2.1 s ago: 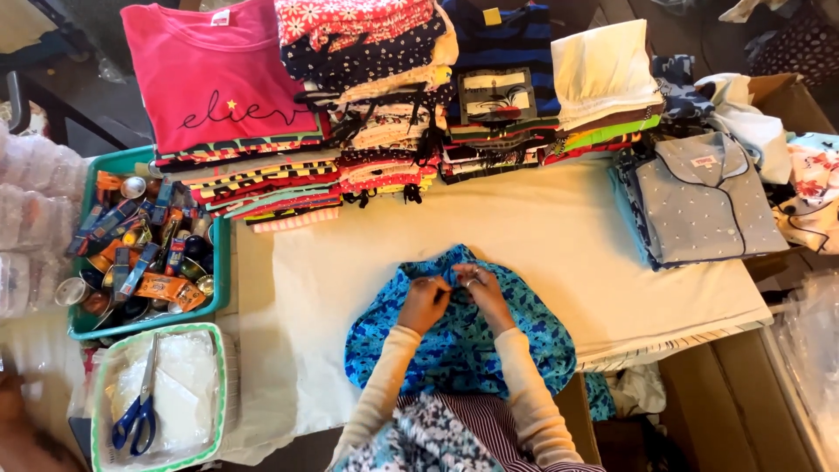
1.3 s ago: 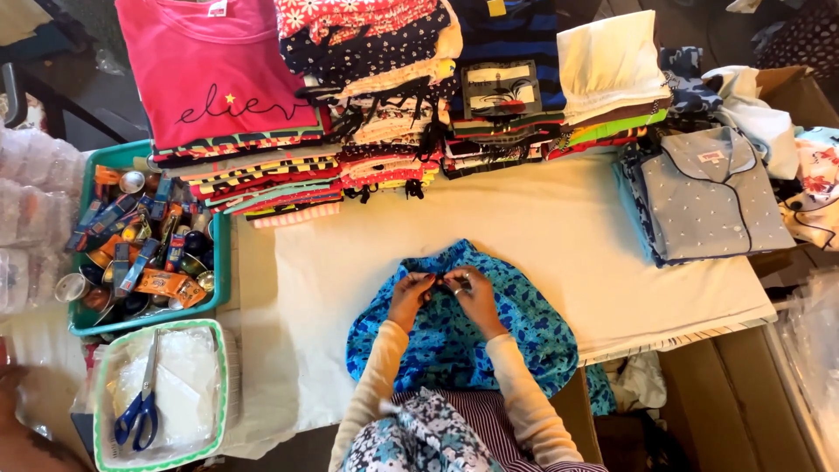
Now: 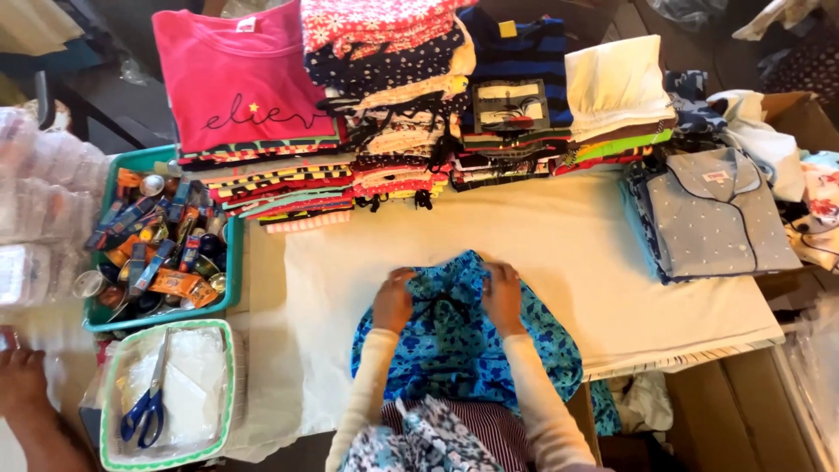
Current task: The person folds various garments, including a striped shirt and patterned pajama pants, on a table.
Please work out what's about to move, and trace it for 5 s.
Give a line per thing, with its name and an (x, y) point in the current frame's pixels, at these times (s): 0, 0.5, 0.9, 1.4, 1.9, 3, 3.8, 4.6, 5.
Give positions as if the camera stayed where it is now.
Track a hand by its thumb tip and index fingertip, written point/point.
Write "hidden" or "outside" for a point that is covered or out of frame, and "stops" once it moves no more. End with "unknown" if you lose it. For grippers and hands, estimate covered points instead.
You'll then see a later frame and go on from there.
blue patterned pajama pants: (461, 338) (459, 332) (463, 314) (460, 312) (444, 317) (471, 245) (404, 257) (380, 246) (306, 254)
left hand: (407, 295)/(414, 276) (401, 286)/(390, 277) (394, 260)/(384, 244) (408, 283)/(440, 241) (449, 219)/(448, 207) (487, 132)/(449, 106) (308, 113)/(293, 111) (222, 163)/(202, 169) (58, 171)/(59, 178)
right hand: (487, 280)/(483, 264) (491, 264)/(502, 257) (512, 235)/(525, 230) (503, 225)/(512, 216) (455, 265)/(462, 237) (485, 325)/(473, 315) (520, 370)/(528, 362) (543, 319)/(555, 307) (568, 333)/(568, 331)

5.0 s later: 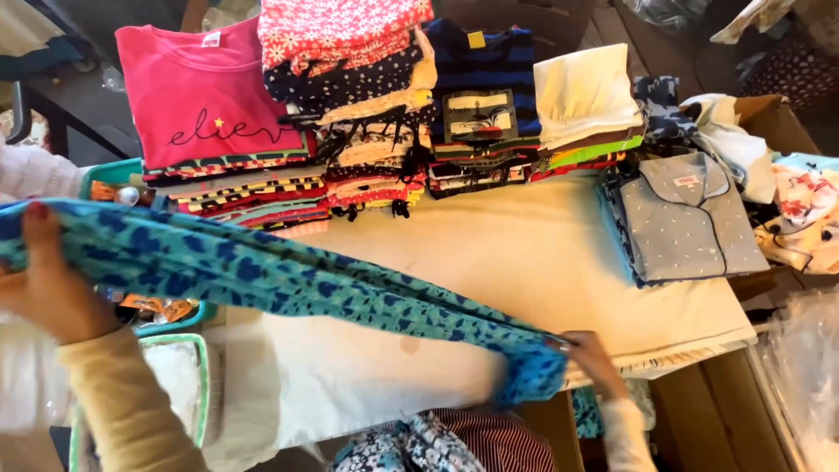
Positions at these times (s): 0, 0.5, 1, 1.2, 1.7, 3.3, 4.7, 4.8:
blue patterned pajama pants: (295, 279) (392, 273) (394, 296) (414, 330) (434, 282) (449, 282) (451, 316) (450, 316)
left hand: (39, 215)/(40, 222) (162, 216)/(148, 211) (131, 275)/(117, 271) (146, 282)/(135, 275) (194, 313)/(187, 309) (42, 362)/(40, 367) (366, 340)/(360, 333) (407, 336)/(402, 325)
right hand: (562, 343)/(562, 341) (616, 292)/(623, 285) (652, 323)/(652, 315) (630, 310)/(635, 312) (636, 307)/(631, 301) (668, 267)/(669, 257) (648, 324)/(648, 324) (654, 321)/(647, 320)

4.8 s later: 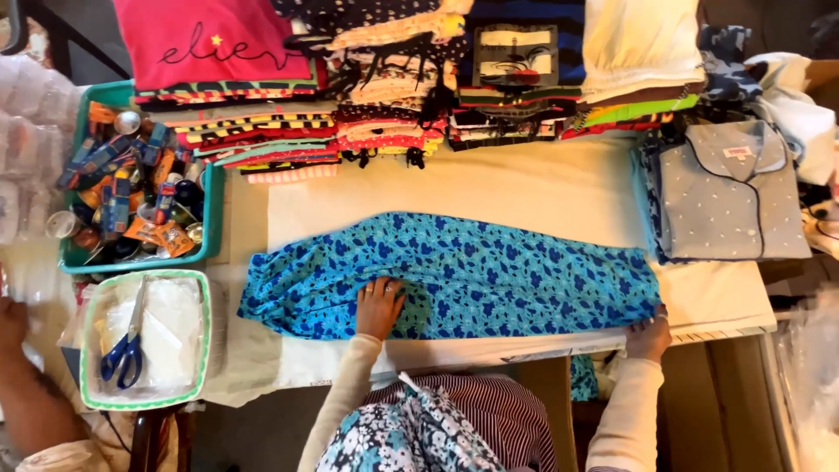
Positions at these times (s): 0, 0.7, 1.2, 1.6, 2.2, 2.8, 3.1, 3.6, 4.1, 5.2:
blue patterned pajama pants: (450, 278) (452, 291) (456, 295) (452, 292) (461, 301) (461, 241) (456, 279) (461, 291) stops
left hand: (403, 296)/(399, 285) (403, 342)/(395, 328) (356, 339)/(358, 330) (274, 330)/(276, 322) (255, 315)/(255, 307) (202, 244)/(194, 235) (261, 285)/(262, 285) (265, 306)/(243, 305) (249, 310)/(255, 304) (274, 281)/(271, 282)
right hand: (664, 301)/(656, 299) (660, 318)/(661, 319) (664, 322)/(662, 319) (660, 321)/(662, 322) (686, 331)/(691, 327) (744, 270)/(758, 268) (672, 308)/(674, 303) (676, 332)/(685, 320) (659, 301)/(675, 306) (663, 273)/(667, 273)

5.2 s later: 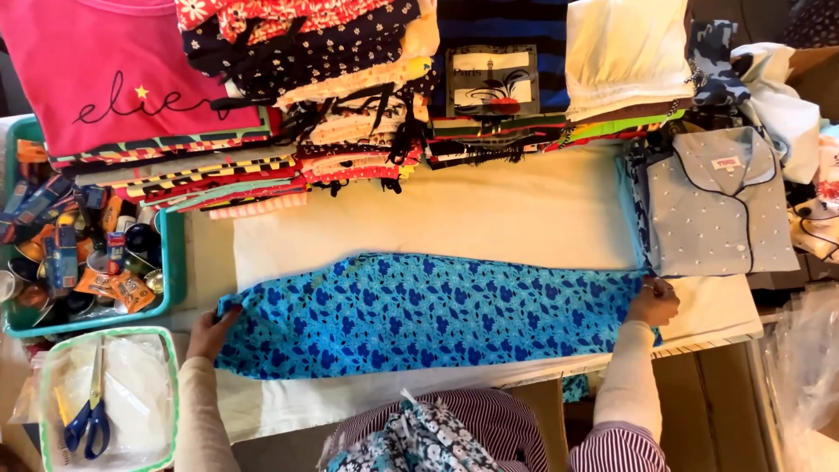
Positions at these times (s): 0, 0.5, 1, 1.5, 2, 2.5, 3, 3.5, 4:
left hand: (241, 310)/(239, 309) (226, 304)/(220, 304) (356, 287)/(357, 278) (355, 280)/(355, 262) (343, 249)/(339, 238) (327, 301)/(306, 282) (362, 318)/(330, 294) (319, 343)/(295, 323) (411, 318)/(389, 290)
right hand: (648, 278)/(652, 277) (632, 269)/(643, 278) (632, 272)/(642, 281) (631, 271)/(640, 285) (644, 272)/(649, 284) (594, 284)/(625, 278) (553, 289)/(571, 275) (553, 314)/(576, 290) (458, 319)/(465, 286)

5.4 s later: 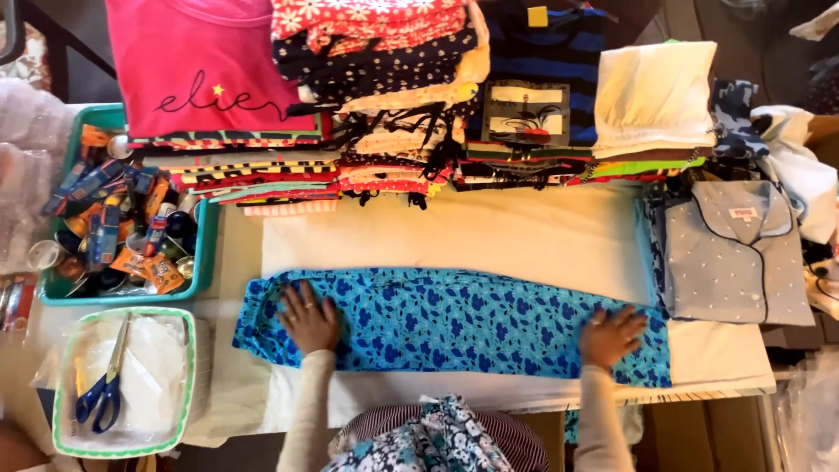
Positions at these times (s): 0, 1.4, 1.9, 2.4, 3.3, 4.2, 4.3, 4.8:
blue patterned pajama pants: (452, 323) (452, 323) (452, 323) (452, 323) (452, 316) (411, 315) stops
left hand: (331, 298)/(305, 279) (376, 297)/(377, 276) (398, 306)/(382, 276) (388, 301)/(375, 278) (379, 302)/(373, 281) stops
right hand: (596, 307)/(630, 301) (561, 298)/(594, 285) (445, 301)/(459, 266) (508, 293)/(539, 271) (643, 329)/(681, 329) (497, 316)/(508, 296) (493, 320)/(501, 298) (495, 304)/(513, 276)

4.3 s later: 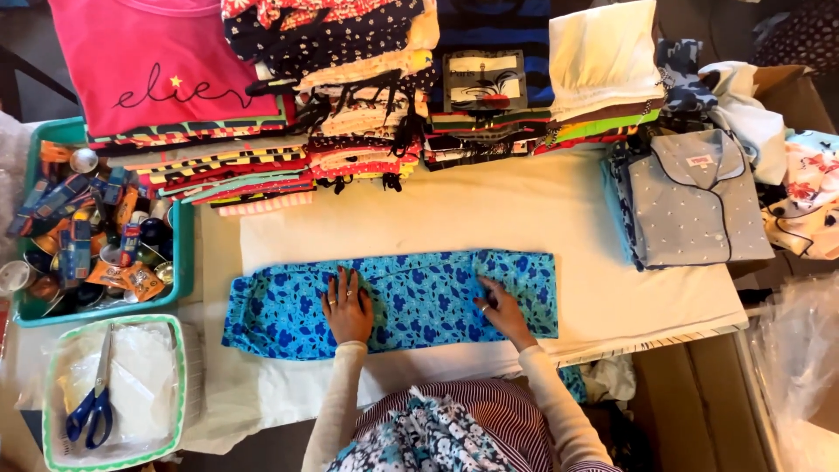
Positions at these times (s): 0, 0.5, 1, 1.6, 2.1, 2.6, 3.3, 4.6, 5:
blue patterned pajama pants: (395, 303) (399, 304) (399, 304) (399, 304) (399, 304) (399, 304) (399, 304) (398, 303) (354, 315)
left hand: (363, 292)/(354, 271) (366, 293)/(358, 272) (295, 333)/(259, 328) (250, 367)/(210, 374) (248, 368)/(215, 373) (257, 366)/(219, 373) (342, 305)/(324, 286) (477, 317)/(462, 309) (412, 282)/(433, 274)
right hand: (479, 299)/(484, 278) (479, 284)/(493, 255) (476, 278)/(489, 249) (473, 275)/(486, 246) (475, 275)/(489, 247) (477, 278)/(491, 251) (482, 303)/(494, 273) (552, 299)/(564, 293) (448, 341)/(440, 310)

